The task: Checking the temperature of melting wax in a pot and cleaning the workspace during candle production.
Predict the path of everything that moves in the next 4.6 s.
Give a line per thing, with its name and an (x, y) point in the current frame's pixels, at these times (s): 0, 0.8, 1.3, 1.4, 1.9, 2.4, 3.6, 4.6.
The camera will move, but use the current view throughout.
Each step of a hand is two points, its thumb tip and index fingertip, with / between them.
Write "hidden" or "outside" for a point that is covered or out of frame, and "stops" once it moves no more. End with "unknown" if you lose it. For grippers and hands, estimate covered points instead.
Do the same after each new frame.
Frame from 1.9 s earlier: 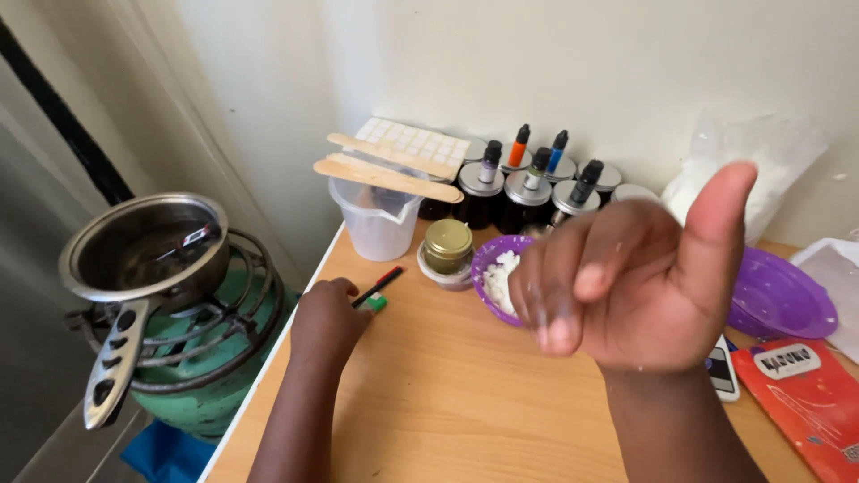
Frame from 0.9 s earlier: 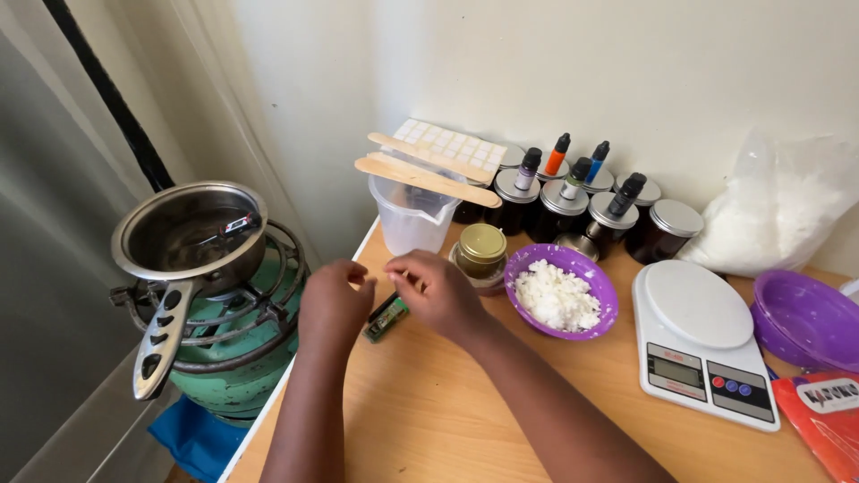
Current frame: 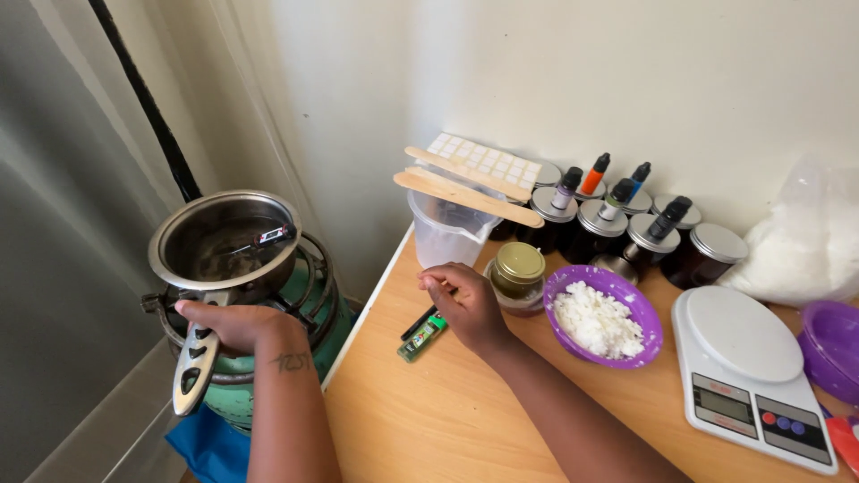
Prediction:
digital probe thermometer: (263, 240) (259, 233) (289, 215) (299, 215) (306, 217) (297, 221) stops
left hand: (172, 299)/(195, 311) (188, 296)/(217, 322) (184, 303)/(216, 325) (183, 300)/(216, 327) (184, 303)/(215, 324) (188, 298)/(216, 318) (195, 283)/(207, 319) (180, 300)/(205, 320)
right hand: (425, 281)/(418, 279) (274, 225)/(303, 212) (311, 209)/(321, 199) (324, 206)/(334, 195) (331, 204)/(339, 185) (318, 208)/(327, 194) stops

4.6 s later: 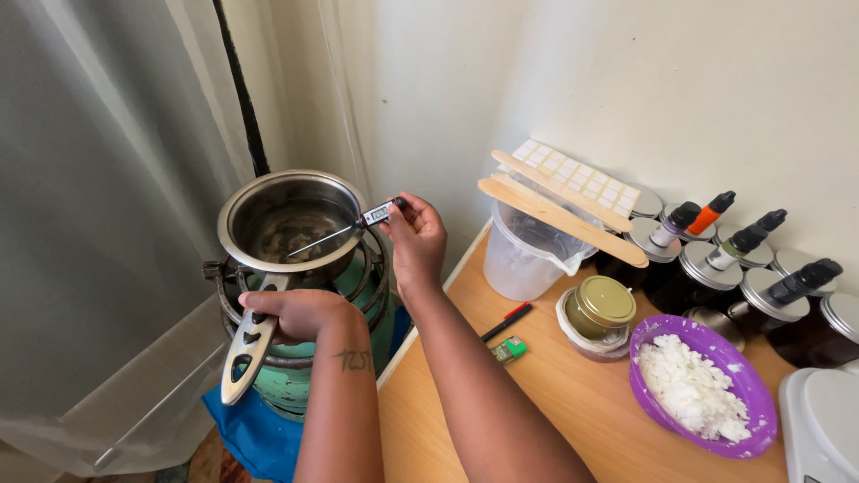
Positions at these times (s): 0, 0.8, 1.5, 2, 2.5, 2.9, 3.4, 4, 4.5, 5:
right hand: (390, 208)/(401, 194) (389, 207)/(401, 192) (396, 210)/(405, 195) (393, 210)/(404, 196) (391, 209)/(402, 194) (381, 217)/(396, 191) (386, 212)/(398, 205) (381, 215)/(390, 206) (389, 207)/(387, 207) (379, 214)/(398, 202)

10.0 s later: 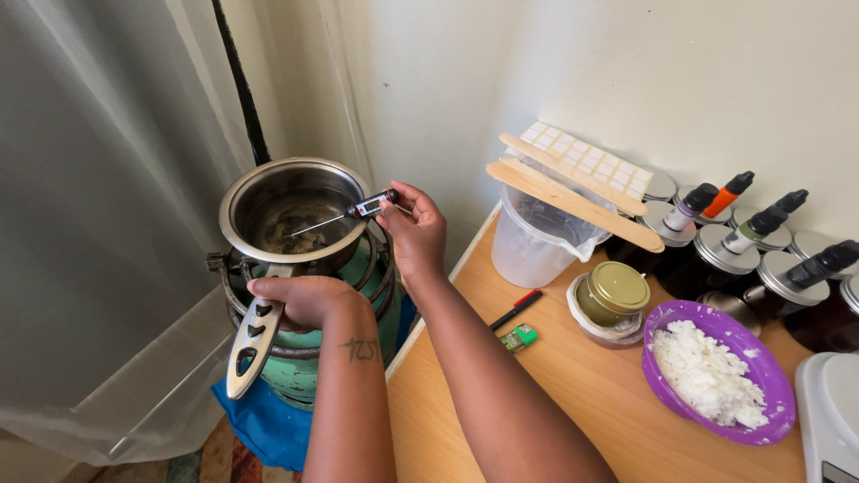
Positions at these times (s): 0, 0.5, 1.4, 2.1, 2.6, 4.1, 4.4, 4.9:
left hand: (256, 280)/(268, 291) (254, 281)/(269, 293) (240, 292)/(258, 304) (289, 249)/(300, 287) (351, 219)/(367, 240) (246, 274)/(272, 302) stops

